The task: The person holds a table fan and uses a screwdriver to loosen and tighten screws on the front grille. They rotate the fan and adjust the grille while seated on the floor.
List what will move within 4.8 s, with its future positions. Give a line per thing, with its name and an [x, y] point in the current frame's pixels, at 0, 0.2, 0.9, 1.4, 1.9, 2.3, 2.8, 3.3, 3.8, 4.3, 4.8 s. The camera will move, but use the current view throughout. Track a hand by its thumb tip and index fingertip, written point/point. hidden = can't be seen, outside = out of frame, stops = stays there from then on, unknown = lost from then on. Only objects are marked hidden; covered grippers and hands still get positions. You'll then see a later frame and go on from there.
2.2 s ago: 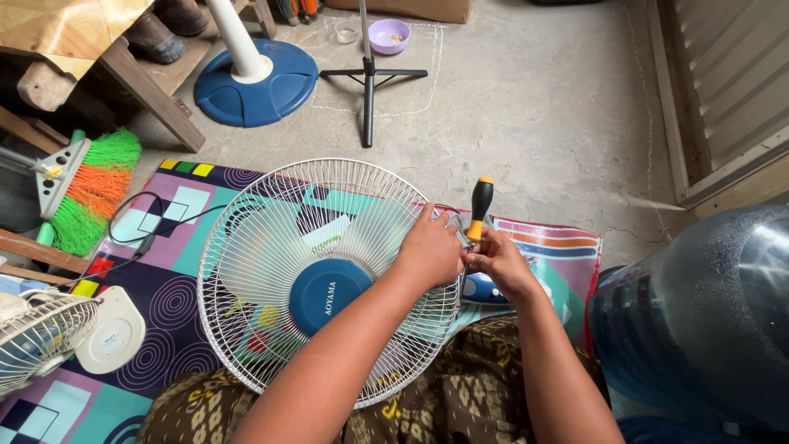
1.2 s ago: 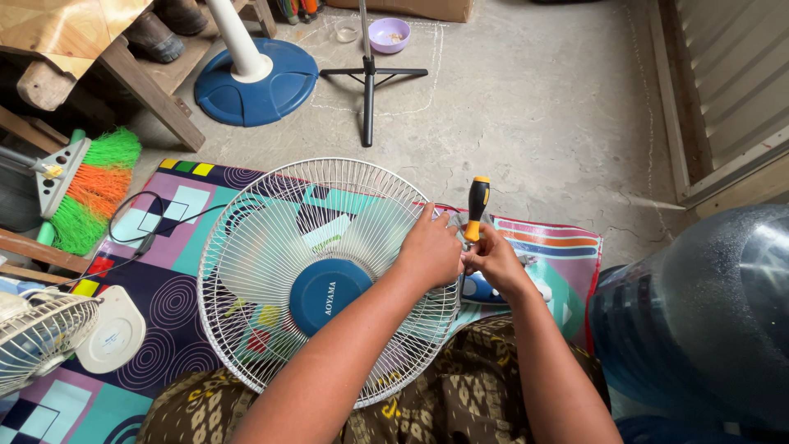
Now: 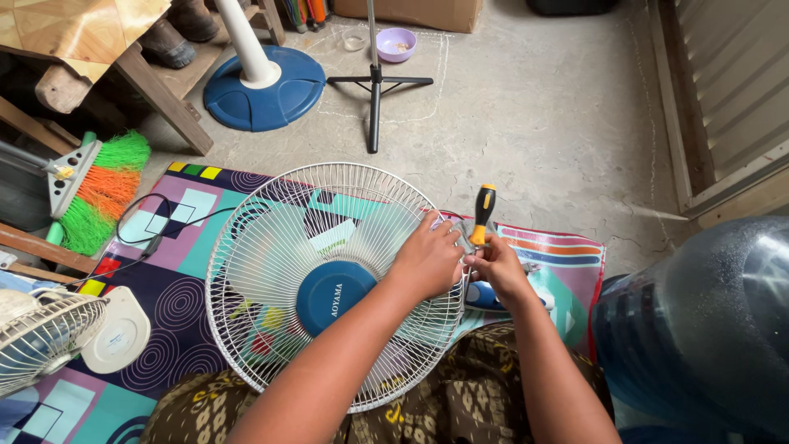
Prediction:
white table fan with blue AOYAMA hub: [337, 294] [334, 293] [334, 295] [332, 294] [335, 292] [338, 293] [333, 296] [349, 295] [354, 248] [360, 236] [359, 229]
black and yellow screwdriver: [480, 227] [484, 225] [471, 232] [463, 234] [464, 234] [468, 237] [473, 242] hidden hidden hidden hidden
left hand: [457, 267]/[453, 255] [445, 273]/[451, 247] [452, 243]/[444, 226] [449, 245]/[444, 227] [447, 238]/[445, 224] [448, 231]/[448, 230] [438, 266]/[445, 239] [235, 306]/[189, 292] [229, 279]/[228, 263] [257, 275]/[231, 263] [303, 277]/[248, 268]
right hand: [469, 257]/[470, 243] [470, 250]/[471, 238] [458, 257]/[457, 244] [457, 263]/[450, 244] [456, 262]/[450, 241] [458, 260]/[451, 241] [470, 259]/[465, 248] [470, 241]/[468, 236] [447, 249]/[467, 226] [455, 238]/[472, 220] [459, 238]/[470, 219]

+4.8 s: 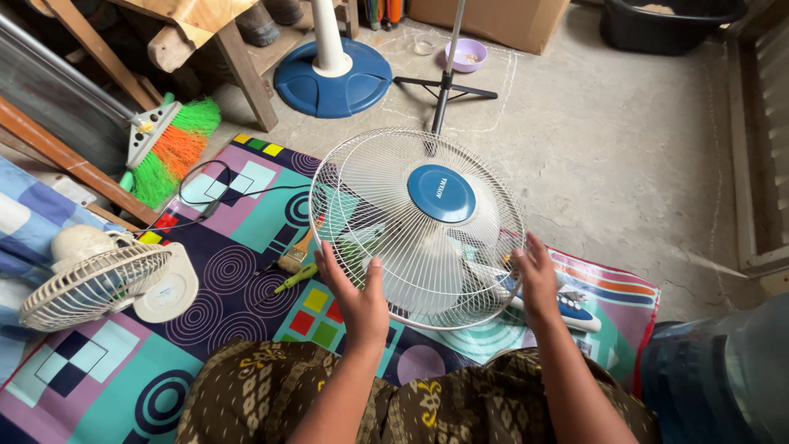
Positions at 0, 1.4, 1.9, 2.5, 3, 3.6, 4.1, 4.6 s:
white table fan with blue AOYAMA hub: [427, 224] [405, 241] [401, 244] [404, 250] [399, 276] stops
black and yellow screwdriver: hidden hidden hidden [532, 281] [528, 278] [562, 251] [546, 248] [546, 247]
left hand: [375, 259]/[322, 241] [488, 319]/[473, 259] [448, 261]/[431, 220] [422, 250]/[399, 216] [455, 267]/[450, 237] [521, 308]/[525, 277] stops
right hand: [520, 252]/[531, 235] [519, 277]/[514, 278] [517, 280]/[515, 282] [565, 272]/[566, 267] [538, 289]/[538, 276] [560, 258]/[578, 234] [544, 253]/[567, 224] [545, 255]/[566, 222]

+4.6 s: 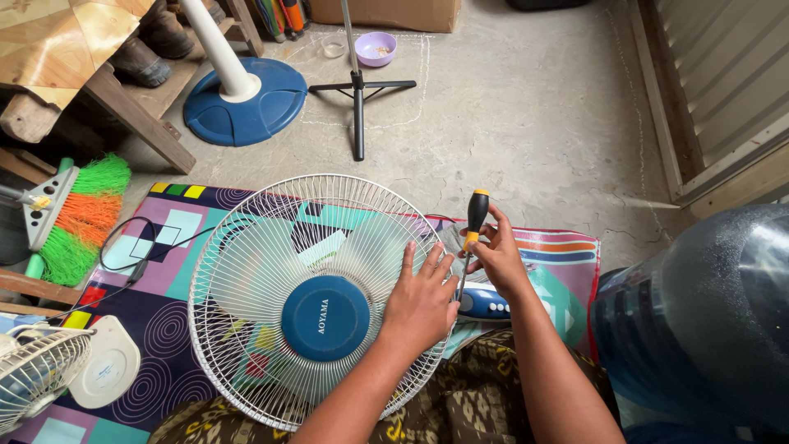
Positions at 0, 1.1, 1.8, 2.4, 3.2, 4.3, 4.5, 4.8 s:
right hand: [471, 244]/[486, 205] [472, 246]/[491, 196] [463, 245]/[486, 198] [460, 250]/[489, 194] [459, 240]/[463, 224] [472, 244]/[458, 241] [472, 240]/[457, 240] [463, 245]/[470, 238]

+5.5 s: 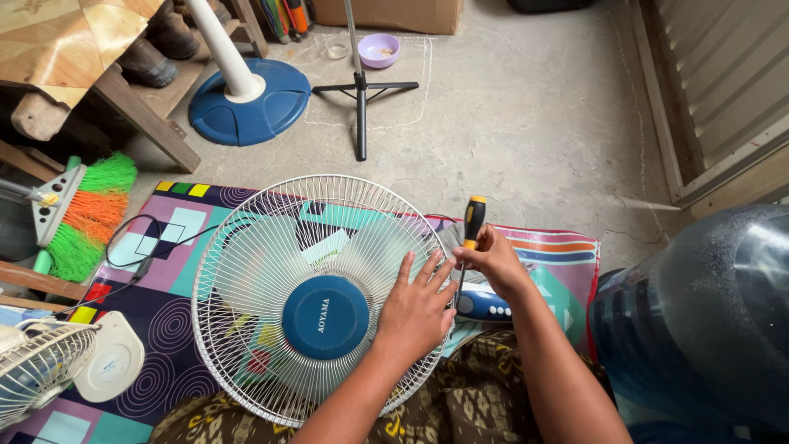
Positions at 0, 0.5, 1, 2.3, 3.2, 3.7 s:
right hand: [456, 248]/[465, 239] [471, 241]/[462, 237] [474, 242]/[464, 239] [475, 245]/[463, 236] [464, 258]/[463, 252] [480, 247]/[488, 238]

